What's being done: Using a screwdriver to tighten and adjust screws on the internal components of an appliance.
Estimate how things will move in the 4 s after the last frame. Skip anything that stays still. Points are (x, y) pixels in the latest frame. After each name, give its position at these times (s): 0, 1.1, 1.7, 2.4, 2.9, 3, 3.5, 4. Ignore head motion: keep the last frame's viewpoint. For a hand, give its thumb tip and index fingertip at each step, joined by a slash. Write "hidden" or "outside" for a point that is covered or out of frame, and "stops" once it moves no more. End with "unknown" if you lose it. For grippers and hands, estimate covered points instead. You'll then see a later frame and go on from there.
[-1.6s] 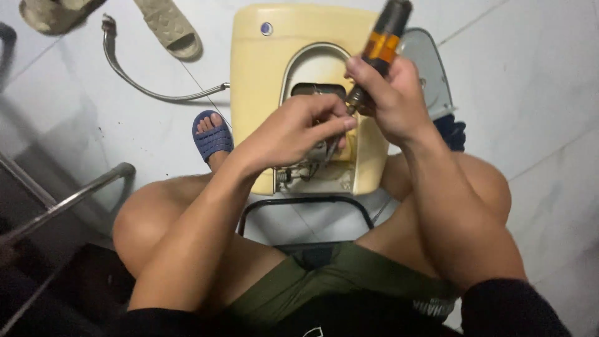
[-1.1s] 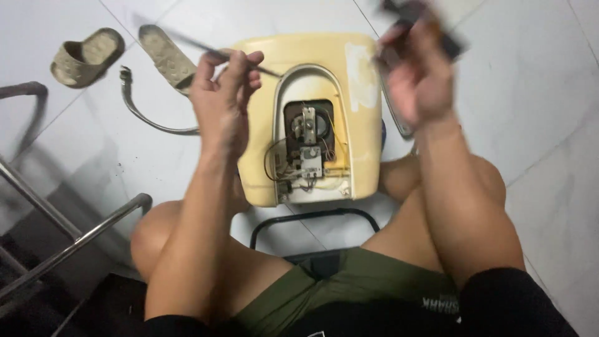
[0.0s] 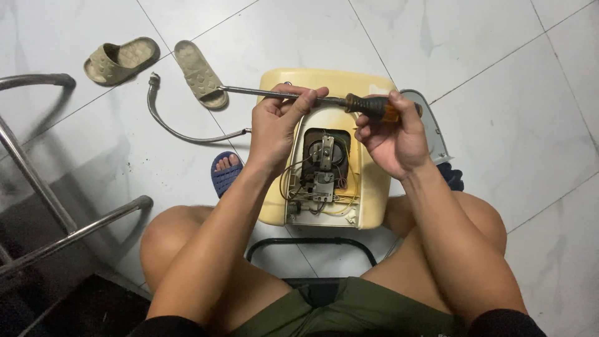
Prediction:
black and orange screwdriver: (356, 104) (349, 110) (335, 107) stops
left hand: (318, 90)/(316, 92) (322, 98)/(322, 99) (237, 62)/(271, 70) (255, 70)/(283, 71) (268, 75)/(296, 74) (260, 71)/(288, 71) (270, 76)/(294, 79) (283, 79)/(301, 81)
right hand: (392, 91)/(369, 97) (384, 107)/(369, 107) (383, 114)/(360, 107) (384, 114)/(358, 108) stops

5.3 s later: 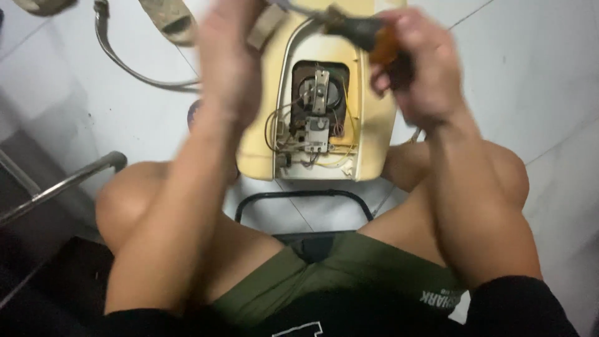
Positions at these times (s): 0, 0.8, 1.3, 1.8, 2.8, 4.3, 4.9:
black and orange screwdriver: (346, 26) hidden hidden hidden hidden outside (240, 50)
right hand: (404, 20)/(382, 24) (463, 60)/(468, 69) (444, 118)/(449, 125) (435, 125)/(442, 132) unknown

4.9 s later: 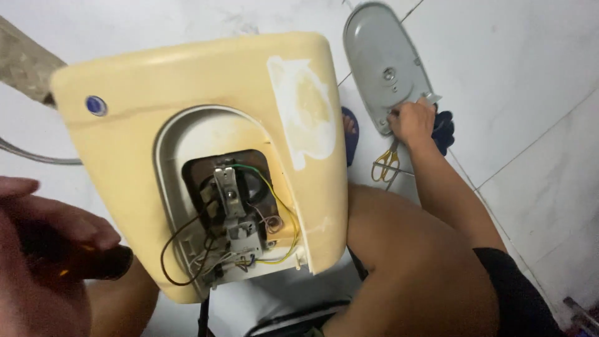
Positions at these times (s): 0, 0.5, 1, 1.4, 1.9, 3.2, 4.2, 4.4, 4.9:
black and orange screwdriver: (37, 245) outside (100, 251) outside outside outside outside outside outside
small metal screw: hidden hidden (468, 103) outside outside outside outside outside outside
left hand: outside/(35, 187) (9, 190)/(52, 183) (132, 257)/(66, 167) outside outside outside outside outside outside
right hand: (388, 115)/(393, 115) (388, 113)/(395, 117) (471, 111)/(483, 104) outside outside outside outside outside outside

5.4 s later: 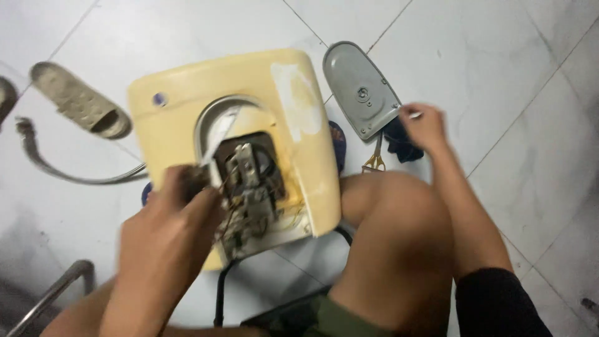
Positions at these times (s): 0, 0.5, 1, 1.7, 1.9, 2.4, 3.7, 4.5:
black and orange screwdriver: (194, 180) (158, 163) (166, 147) (107, 140) (76, 149) (102, 137) (131, 128) (118, 131)
small metal screw: (220, 186) (210, 173) (212, 156) (159, 158) (140, 159) (156, 154) (184, 130) (172, 126)
yellow-green wire with fork terminal: hidden (280, 166) (280, 166) (276, 162) (276, 161) (274, 158) (239, 202) (271, 170)
left hand: (216, 209)/(213, 201) (204, 175)/(199, 170) (203, 162)/(203, 154) (159, 152)/(158, 148) (133, 161)/(133, 160) (150, 158)/(152, 158) (178, 127)/(184, 132) (167, 130)/(173, 134)
right hand: (402, 112)/(401, 110) (367, 124)/(377, 124) (373, 124)/(376, 127) (371, 79)/(365, 65) (270, 163)/(257, 150) (252, 143)/(247, 138) (192, 133)/(183, 127) (243, 145)/(242, 138)

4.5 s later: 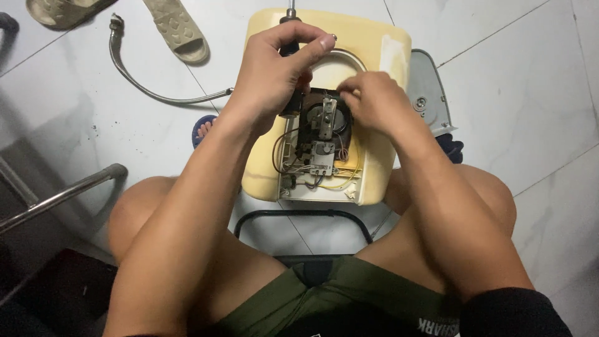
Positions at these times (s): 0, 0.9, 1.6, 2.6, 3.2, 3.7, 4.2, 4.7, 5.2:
black and orange screwdriver: (290, 26) (291, 27) (297, 32) (307, 38) (314, 48) (304, 40) (283, 28) (296, 44) (302, 50)
small metal screw: (333, 38) (331, 38) (337, 55) (341, 70) (342, 84) (337, 72) (325, 48) (330, 75) (332, 85)
left hand: (332, 39)/(326, 48) (328, 39)/(325, 47) (333, 54)/(330, 60) (337, 69)/(338, 66) (342, 82)/(340, 83) (333, 70)/(333, 72) (321, 48)/(321, 53) (324, 72)/(326, 76) (328, 79)/(327, 82)
right hand: (341, 93)/(336, 90) (343, 78)/(343, 86) (347, 78)/(345, 90) (348, 83)/(338, 90) (339, 100)/(343, 97) (379, 77)/(375, 83) (343, 93)/(347, 96) (334, 102)/(339, 107) (338, 97)/(333, 105)

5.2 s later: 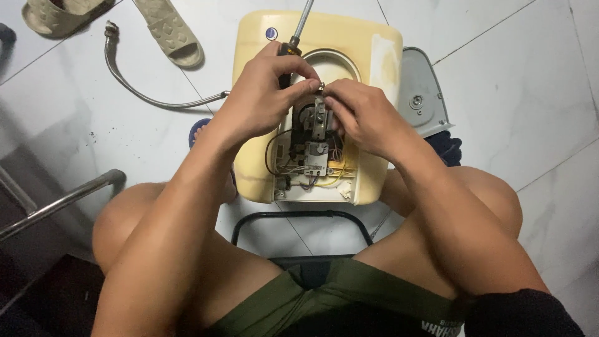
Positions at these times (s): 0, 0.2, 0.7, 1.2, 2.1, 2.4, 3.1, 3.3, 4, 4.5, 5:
black and orange screwdriver: (289, 52) (290, 53) (291, 53) (289, 53) (293, 54) (294, 55) (296, 57) (296, 57) (291, 61) (312, 81) (309, 74)
small metal screw: (321, 86) (322, 86) (323, 87) (322, 86) (324, 88) (325, 89) (326, 90) (327, 90) (328, 92) (342, 93) (344, 95)
yellow-green wire with fork terminal: (344, 137) (342, 138) (342, 139) (341, 138) (341, 139) (341, 139) (344, 137) (342, 137) (342, 136) (353, 129) (362, 127)
left hand: (316, 80)/(316, 84) (319, 83)/(319, 84) (320, 82)/(318, 84) (318, 81)/(319, 85) (321, 84)/(320, 87) (324, 85)/(321, 90) (324, 86)/(322, 91) (324, 86)/(323, 92) (314, 89)/(314, 91) (319, 103)/(312, 103) (319, 97)/(312, 95)
right hand: (328, 99)/(324, 106) (328, 98)/(321, 104) (327, 96)/(324, 104) (327, 96)/(323, 103) (327, 99)/(327, 103) (327, 99)/(325, 100) (324, 99)/(326, 89) (325, 99)/(327, 90) (330, 97)/(333, 93) (343, 96)/(345, 97) (344, 99)/(345, 98)

